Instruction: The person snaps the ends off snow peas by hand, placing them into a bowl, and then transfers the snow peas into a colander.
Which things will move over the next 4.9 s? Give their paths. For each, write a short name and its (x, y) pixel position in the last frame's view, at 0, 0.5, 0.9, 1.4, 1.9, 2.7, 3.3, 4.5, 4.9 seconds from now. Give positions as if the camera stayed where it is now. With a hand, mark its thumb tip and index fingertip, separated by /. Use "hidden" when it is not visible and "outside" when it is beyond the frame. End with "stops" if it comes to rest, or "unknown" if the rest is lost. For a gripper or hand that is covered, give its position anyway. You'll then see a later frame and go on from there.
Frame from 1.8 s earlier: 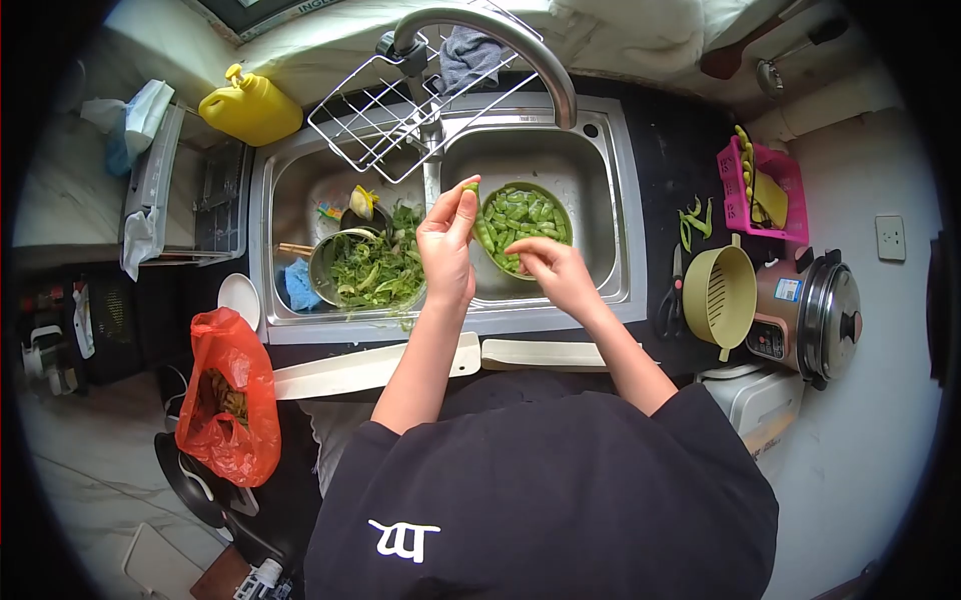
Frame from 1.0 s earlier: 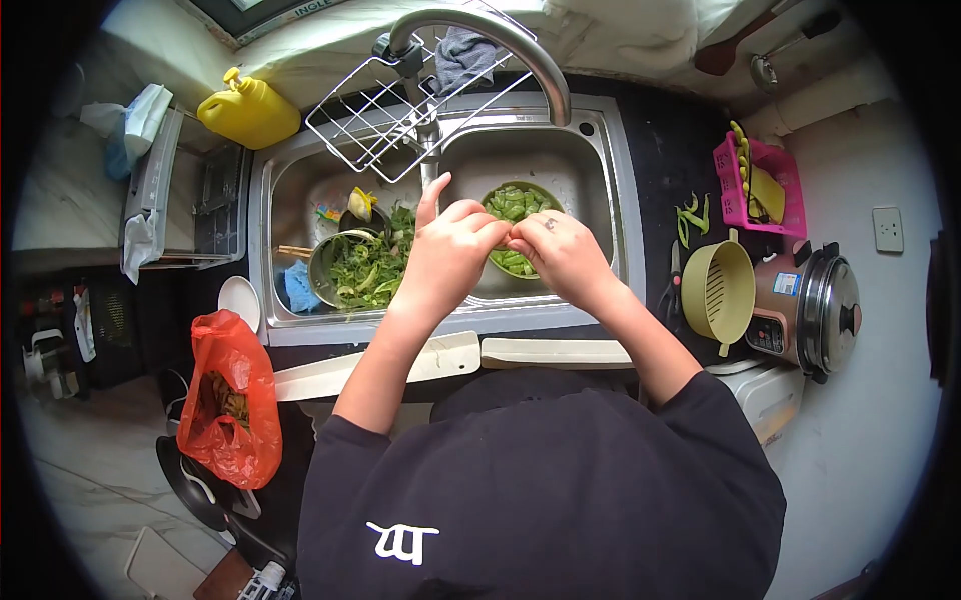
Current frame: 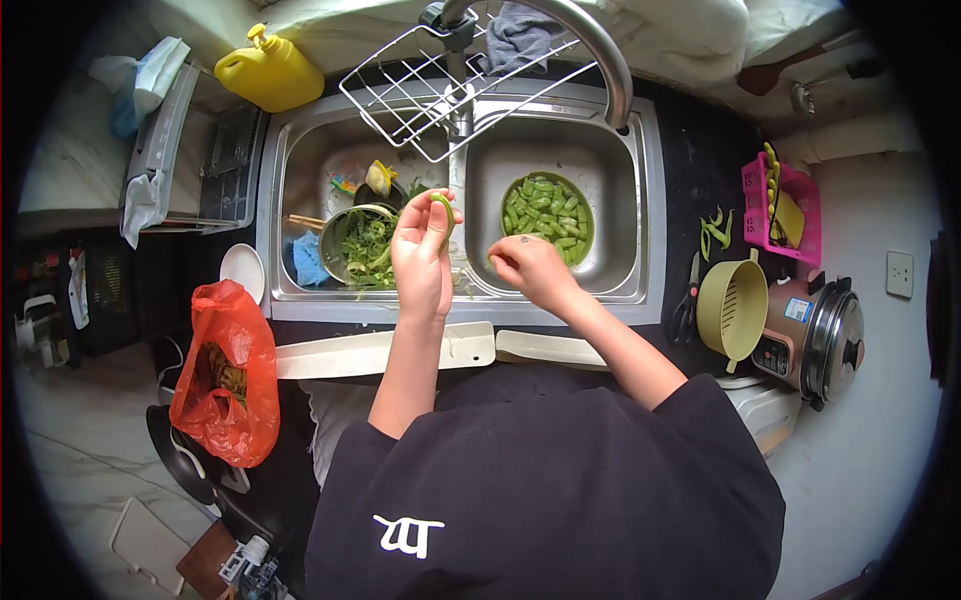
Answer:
green snow pea pod: (444, 207) (422, 225) (517, 228) (537, 241) (527, 217) (513, 284) hidden hidden hidden
green snow pea pod: (716, 234) (716, 234) (716, 234) (716, 234) (716, 234) (716, 234) (710, 227) (586, 236) (602, 250)
left hand: (435, 204)/(443, 192) (408, 224)/(390, 221) (519, 232)/(517, 228) (544, 246)/(537, 242) (538, 212)/(540, 218) (530, 285)/(533, 282) (549, 245)/(548, 212) (604, 245)/(603, 213) (604, 263)/(605, 249)
right hand: (498, 262)/(497, 257) (424, 203)/(413, 207) (529, 242)/(536, 231) (559, 251)/(565, 244) (553, 224)/(551, 209) (357, 250)/(347, 234) (718, 227)/(714, 224) (630, 256)/(635, 239) (626, 266)/(628, 257)

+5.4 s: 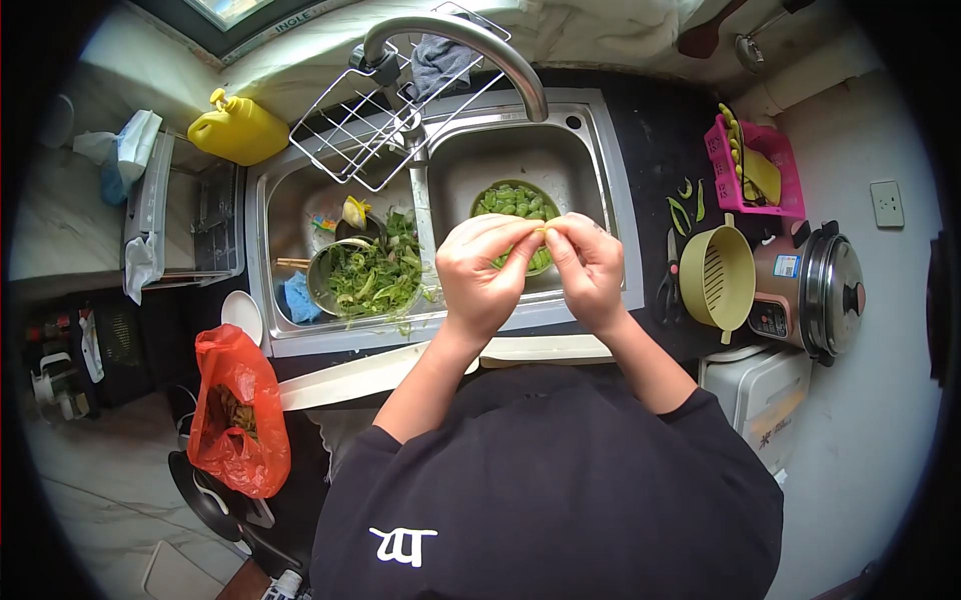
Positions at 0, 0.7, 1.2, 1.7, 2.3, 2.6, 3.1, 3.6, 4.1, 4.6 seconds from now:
green snow pea pod: (541, 229) (466, 222) (479, 236) (377, 219) (378, 241) (390, 246) (480, 247) (484, 238) (493, 226) (462, 301)
left hand: (532, 234)/(533, 222) (442, 200)/(457, 194) (481, 244)/(484, 228) (382, 222)/(390, 200) (377, 242)/(388, 241) (395, 249)/(401, 246) (482, 254)/(485, 261) (497, 249)/(497, 252) (502, 239)/(498, 240) (471, 320)/(472, 313)
right hand: (541, 239)/(540, 238) (508, 241)/(502, 235) (502, 242)/(505, 235) (420, 276)/(425, 273) (374, 257)/(369, 249) (422, 211)/(406, 210) (494, 254)/(498, 248) (519, 238)/(520, 232) (510, 237)/(510, 230) (424, 231)/(430, 221)

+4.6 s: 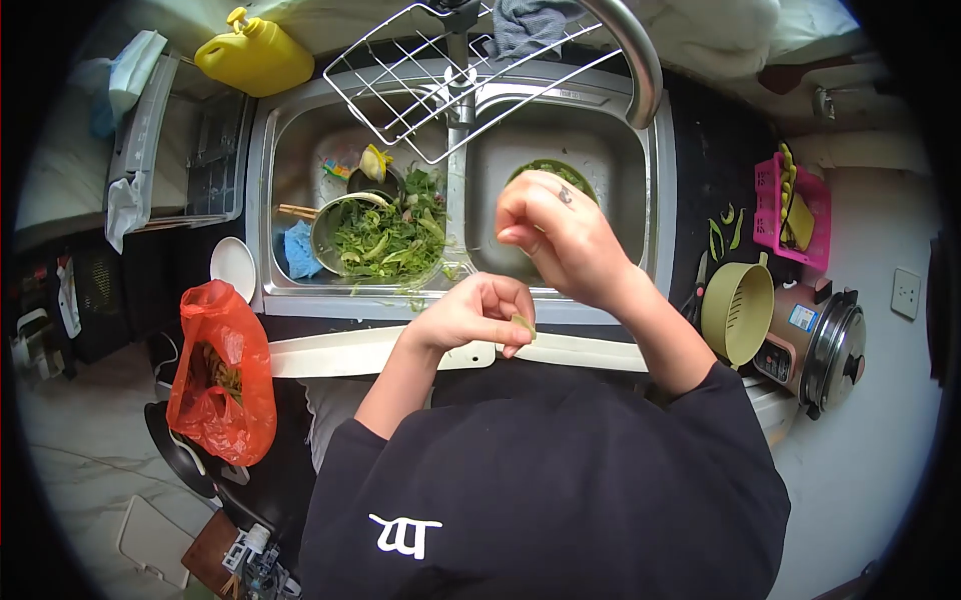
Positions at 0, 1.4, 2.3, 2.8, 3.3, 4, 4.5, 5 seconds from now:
green snow pea pod: (718, 234) (605, 237) (578, 255) (530, 193) (550, 248) (402, 236) (529, 263) hidden
left hand: (524, 340)/(524, 330) (604, 248)/(603, 222) (572, 265)/(567, 261) (542, 205)/(537, 192) (553, 255)/(545, 247) (395, 241)/(394, 225) (531, 268)/(530, 273) (564, 225)/(568, 203)
right hand: (498, 235)/(511, 227) (624, 250)/(624, 237) (589, 267)/(595, 263) (567, 270)/(561, 262) (559, 260)/(573, 255) (391, 267)/(395, 272) (539, 267)/(544, 265) (668, 221)/(675, 217)

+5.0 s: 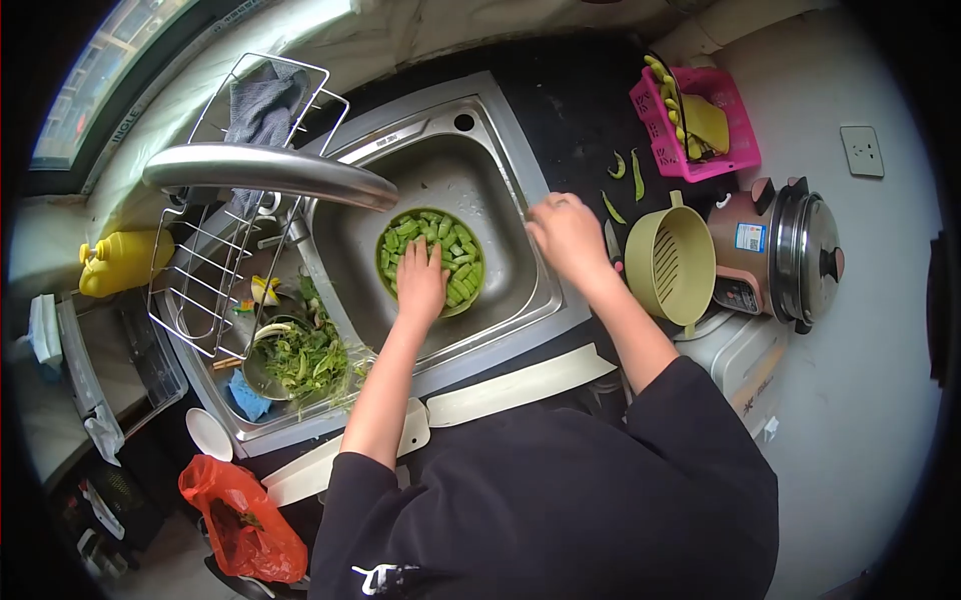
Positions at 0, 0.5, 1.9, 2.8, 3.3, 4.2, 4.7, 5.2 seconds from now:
green snow pea pod: (613, 208) (583, 191) (396, 373) (372, 416) (243, 470) hidden hidden hidden
green snow pea pod: (638, 175) (638, 175) (638, 175) (638, 175) (638, 175) (645, 174) (649, 174) (453, 340)
left hand: (444, 272)/(438, 248) (455, 291)/(443, 266) (387, 380)/(385, 384) (375, 412)/(370, 408) (231, 473)/(233, 447) (417, 288)/(414, 279) (439, 313)/(435, 296) (454, 362)/(450, 345)
right hand: (534, 227)/(539, 219) (579, 200)/(583, 177) (412, 362)/(406, 370) (384, 426)/(382, 417) (293, 418)/(278, 410) (612, 162)/(614, 159) (651, 148)/(655, 136) (465, 334)/(452, 322)

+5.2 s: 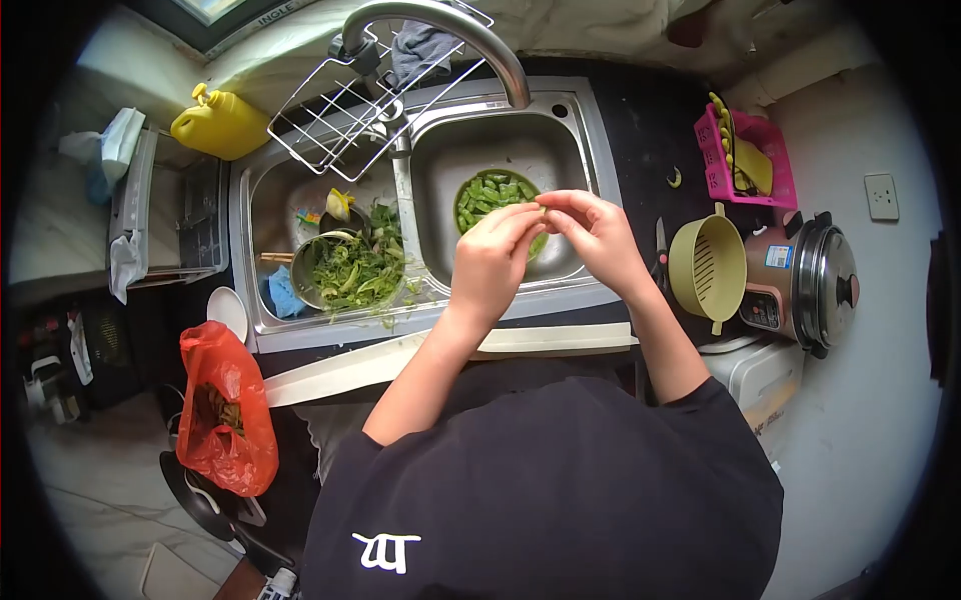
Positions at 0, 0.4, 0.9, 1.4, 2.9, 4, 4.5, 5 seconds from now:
green snow pea pod: (541, 214) (511, 244) (500, 239) (419, 236) (270, 248) (500, 198) (498, 186) hidden
left hand: (538, 229)/(540, 212) (507, 249)/(505, 238) (497, 244)/(497, 241) (406, 207)/(422, 205) (304, 249)/(315, 242) (498, 210)/(500, 215) (499, 205)/(504, 210) (507, 226)/(504, 215)
right hand: (550, 214)/(540, 206) (529, 242)/(529, 237) (516, 244)/(517, 242) (510, 268)/(507, 261) (363, 267)/(363, 269) (510, 219)/(513, 218) (502, 201)/(504, 201) (677, 162)/(683, 167)

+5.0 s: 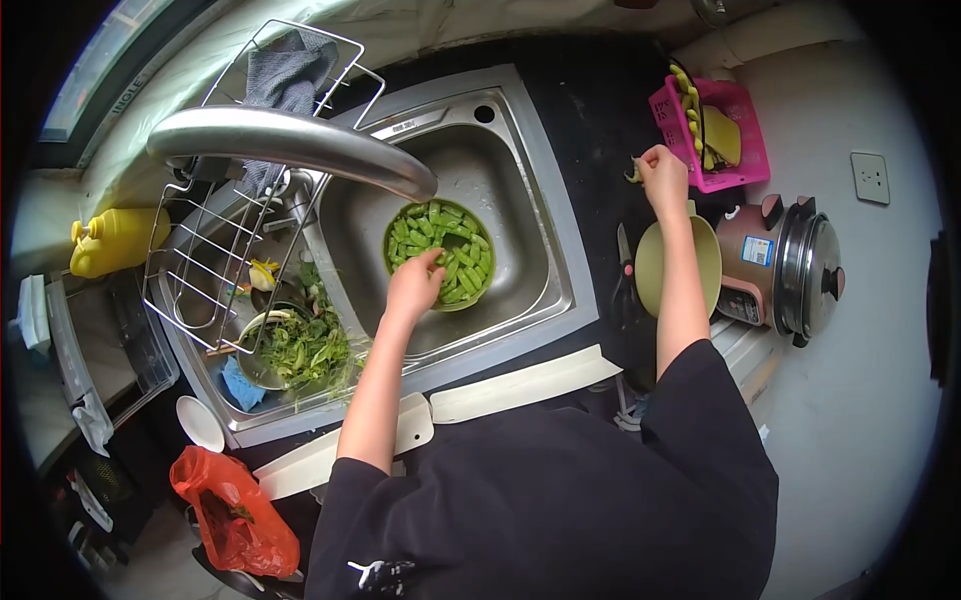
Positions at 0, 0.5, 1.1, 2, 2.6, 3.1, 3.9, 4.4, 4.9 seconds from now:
small curled snow pea pod: (635, 171) (554, 186) (467, 321) (396, 350) (387, 387) (388, 388) (232, 437) hidden hidden
left hand: (446, 274)/(441, 258) (489, 286)/(480, 253) (448, 350)/(436, 338) (392, 382)/(388, 375) (386, 428)/(387, 423) (383, 417)/(392, 413) (224, 449)/(222, 436) (405, 296)/(405, 274) (429, 259)/(418, 251)
right hand: (637, 159)/(645, 163) (556, 194)/(561, 192) (465, 365)/(466, 339) (403, 374)/(402, 372) (383, 387)/(377, 383) (387, 423)/(383, 413) (267, 407)/(253, 396) (426, 273)/(408, 243) (446, 251)/(430, 236)

